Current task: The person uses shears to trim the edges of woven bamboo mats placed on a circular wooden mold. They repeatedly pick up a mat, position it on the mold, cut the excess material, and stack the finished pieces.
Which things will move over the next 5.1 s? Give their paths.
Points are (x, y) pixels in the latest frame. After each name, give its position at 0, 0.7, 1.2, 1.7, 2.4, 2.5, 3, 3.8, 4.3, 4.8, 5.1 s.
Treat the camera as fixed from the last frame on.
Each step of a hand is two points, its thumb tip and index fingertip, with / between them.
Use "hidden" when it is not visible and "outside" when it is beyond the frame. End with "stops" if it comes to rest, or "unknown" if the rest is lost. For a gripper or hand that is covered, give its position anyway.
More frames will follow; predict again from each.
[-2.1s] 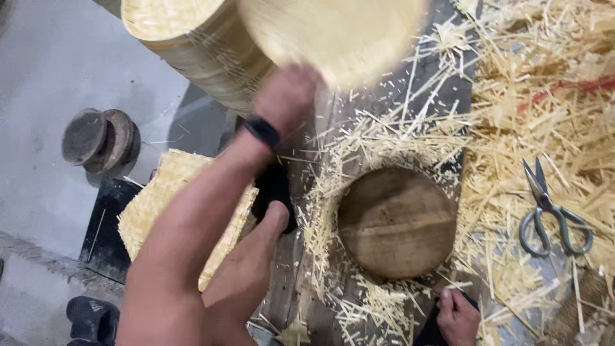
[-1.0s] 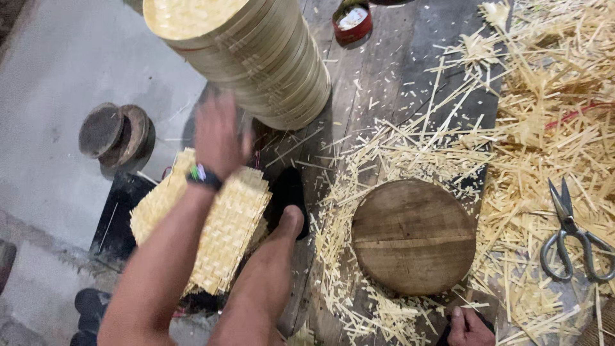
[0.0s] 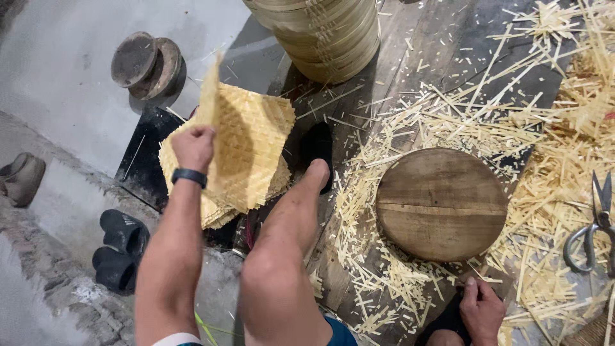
square woven bamboo mat: (209, 104) (242, 121) (209, 33) (443, 226) (440, 213) (441, 210) (467, 210) (430, 211) stops
left hand: (212, 129)/(211, 132) (244, 139)/(239, 141) (183, 70)/(187, 64) (394, 279)/(402, 266) (376, 206)/(362, 206) (374, 206)/(361, 203) (420, 253)/(420, 249) (343, 117)/(303, 100) (338, 91)/(304, 89) (345, 120)/(326, 133) (373, 144)/(350, 122)
right hand: (471, 281)/(472, 281) (472, 279)/(470, 279) (476, 278)/(473, 279) (492, 261)/(496, 270) (424, 242)/(438, 217) (421, 239)/(434, 214) (419, 247)/(433, 218) (414, 243)/(426, 218) (421, 263)/(424, 248) (426, 251)/(437, 223) (528, 252)/(561, 238)

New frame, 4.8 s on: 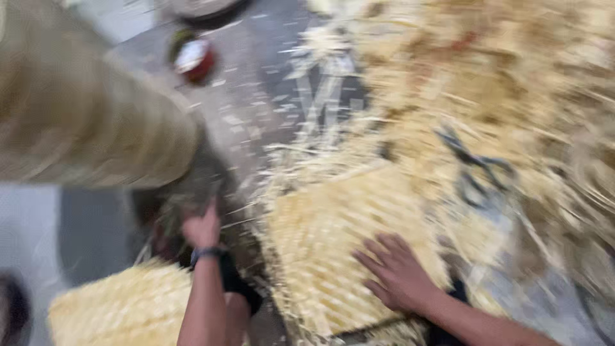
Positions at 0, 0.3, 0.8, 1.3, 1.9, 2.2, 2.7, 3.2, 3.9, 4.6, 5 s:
square woven bamboo mat: (351, 248) (351, 248) (351, 248) (351, 248) (351, 248) (351, 248) (351, 248) (351, 248) (351, 248) (356, 223) (349, 235)
thin bamboo hoop: hidden hidden outside (394, 232) (356, 260) (344, 223) (348, 227) (349, 227) (351, 223) (358, 226) (353, 235)
left hand: (215, 201)/(209, 223) (251, 220)/(215, 216) (241, 244)/(223, 232) (290, 270)/(319, 244) (247, 262)/(261, 278) (256, 250)/(268, 242) (293, 252)/(285, 245) (295, 252)/(291, 247) (295, 252)/(290, 246) (329, 179)/(330, 172) (323, 176)/(324, 179)
right hand: (367, 283)/(356, 251) (434, 234)/(445, 208) outside (553, 297)/(524, 259) (451, 218)/(432, 188) (433, 216)/(432, 177) (406, 214)/(407, 200) (401, 211)/(404, 202) (404, 208)/(408, 200) (347, 296)/(335, 267) (339, 179)/(341, 177)

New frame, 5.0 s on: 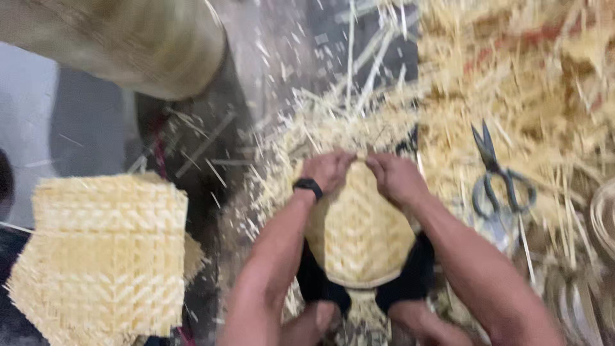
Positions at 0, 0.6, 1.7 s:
square woven bamboo mat: (361, 221) (356, 230) (350, 200)
thin bamboo hoop: (362, 222) (356, 232) (350, 202)
left hand: (351, 156)/(348, 160) (347, 159)/(334, 173) (286, 194)/(280, 188)
right hand: (368, 163)/(369, 162) (392, 169)/(390, 188) (468, 258)/(479, 254)

